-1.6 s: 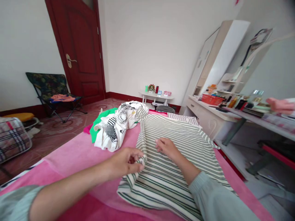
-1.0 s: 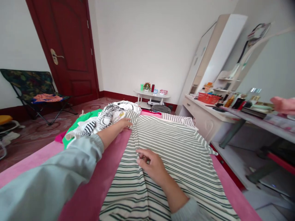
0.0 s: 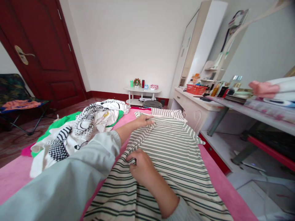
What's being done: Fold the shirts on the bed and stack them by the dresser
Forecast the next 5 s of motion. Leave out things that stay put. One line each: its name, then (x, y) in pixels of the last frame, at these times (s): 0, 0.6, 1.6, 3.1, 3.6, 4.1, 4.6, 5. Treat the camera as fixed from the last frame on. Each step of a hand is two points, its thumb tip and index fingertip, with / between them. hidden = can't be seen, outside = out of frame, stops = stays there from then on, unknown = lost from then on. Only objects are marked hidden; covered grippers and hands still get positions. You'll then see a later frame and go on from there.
white shirt with dark green stripes: (161, 161) (157, 166) (153, 152) (150, 146) (155, 146) (156, 145) (153, 160) (159, 167)
left hand: (154, 122)/(153, 117) (128, 155)/(133, 152) (144, 140)/(145, 135) (137, 135)/(142, 134) (137, 136)/(142, 134) (137, 136)/(142, 135) (136, 137)/(142, 135) (135, 146)/(141, 141)
right hand: (133, 165)/(126, 160) (135, 185)/(128, 186) (145, 129)/(143, 128) (143, 113)/(143, 113) (155, 119)/(157, 119) (157, 117)/(161, 118) (152, 152)/(146, 147) (149, 186)/(133, 182)

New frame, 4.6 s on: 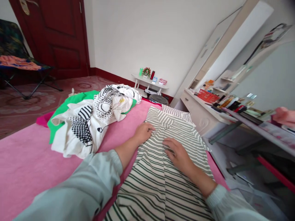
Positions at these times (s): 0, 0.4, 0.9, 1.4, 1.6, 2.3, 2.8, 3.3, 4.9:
white shirt with dark green stripes: (167, 157) (177, 166) (177, 173) (181, 169) (178, 161) (172, 151) (170, 151) (167, 155) (159, 149)
left hand: (151, 131)/(156, 130) (150, 140)/(156, 136) (132, 181)/(149, 153) (159, 146)/(159, 143) (168, 145)/(167, 135) (168, 144)/(165, 134) (166, 143)/(164, 132) (163, 140)/(164, 131) (159, 116)/(158, 116)
right hand: (167, 150)/(163, 143) (169, 182)/(156, 176) (174, 209)/(162, 210) outside (186, 216)/(178, 206) (204, 144)/(204, 147) (199, 127)/(198, 127) (196, 177)/(192, 165) unknown

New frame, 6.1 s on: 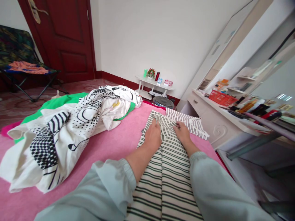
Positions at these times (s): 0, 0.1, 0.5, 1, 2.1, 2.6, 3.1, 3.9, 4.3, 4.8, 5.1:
white shirt with dark green stripes: (162, 161) (162, 161) (161, 161) (161, 177) outside outside hidden (163, 199) (158, 176) stops
left hand: (157, 134)/(158, 121) (157, 133)/(158, 121) (156, 132)/(158, 122) (159, 139)/(157, 125) outside unknown
right hand: (176, 126)/(176, 121) (172, 127)/(172, 123) (164, 128)/(166, 123) (169, 152)/(171, 140) outside unknown

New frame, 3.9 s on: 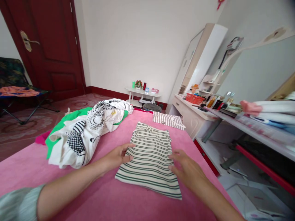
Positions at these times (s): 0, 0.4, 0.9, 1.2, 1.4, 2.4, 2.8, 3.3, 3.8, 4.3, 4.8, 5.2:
left hand: (135, 158)/(137, 146) (138, 137)/(138, 129) (137, 126)/(140, 129) (141, 125)/(141, 126) (143, 129)/(137, 130) (157, 141)/(162, 132) (158, 138)/(158, 140) (158, 134)/(157, 141) (146, 131)/(147, 126) (139, 133)/(135, 131) (140, 135)/(141, 132) (143, 146)/(148, 141)
right hand: (169, 164)/(166, 157) (138, 151)/(136, 148) (140, 150)/(137, 146) (140, 150)/(137, 146) (140, 150)/(137, 146) (169, 138)/(166, 137) (161, 138)/(164, 132) (160, 140)/(160, 138) (167, 140)/(168, 134) (168, 140)/(166, 136) (165, 141)/(169, 135) (165, 144)/(160, 140)

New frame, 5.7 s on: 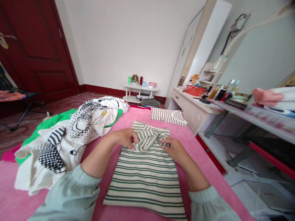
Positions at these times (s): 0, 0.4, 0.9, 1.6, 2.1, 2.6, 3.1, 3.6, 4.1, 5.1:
white shirt with dark green stripes: (147, 167) (147, 167) (148, 161) (150, 156) (152, 157) (152, 156) (151, 154) (150, 153) (145, 162) (145, 174)
left hand: (134, 151)/(135, 146) (138, 149)/(138, 143) (139, 128)/(135, 126) (138, 122)/(138, 116) (155, 136)/(153, 129) (157, 139)/(154, 131) (157, 139)/(155, 130) (147, 160)/(146, 144) (113, 192)/(129, 185) (125, 205)/(119, 213)
right hand: (163, 145)/(160, 143) (162, 143)/(166, 135) (167, 139)/(166, 134) (169, 130)/(169, 129) (173, 131)/(172, 129) (172, 130)/(174, 131) (159, 135)/(158, 128) (161, 150)/(161, 140) (173, 207)/(170, 182) (138, 162)/(140, 147)

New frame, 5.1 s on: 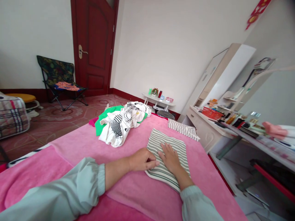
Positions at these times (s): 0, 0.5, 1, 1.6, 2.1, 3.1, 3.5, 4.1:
left hand: (158, 164)/(152, 169) (149, 133)/(149, 135) (151, 139)/(151, 137) (153, 142)/(150, 137) (153, 142)/(149, 139) (154, 148)/(155, 151) (158, 136)/(154, 140) (150, 143)/(152, 138)
right hand: (162, 149)/(163, 142) (161, 150)/(162, 144) (162, 150)/(162, 145) (162, 150)/(156, 138) (155, 139)/(153, 139) (165, 137)/(165, 134) (158, 139)/(159, 133) (176, 139)/(175, 138)

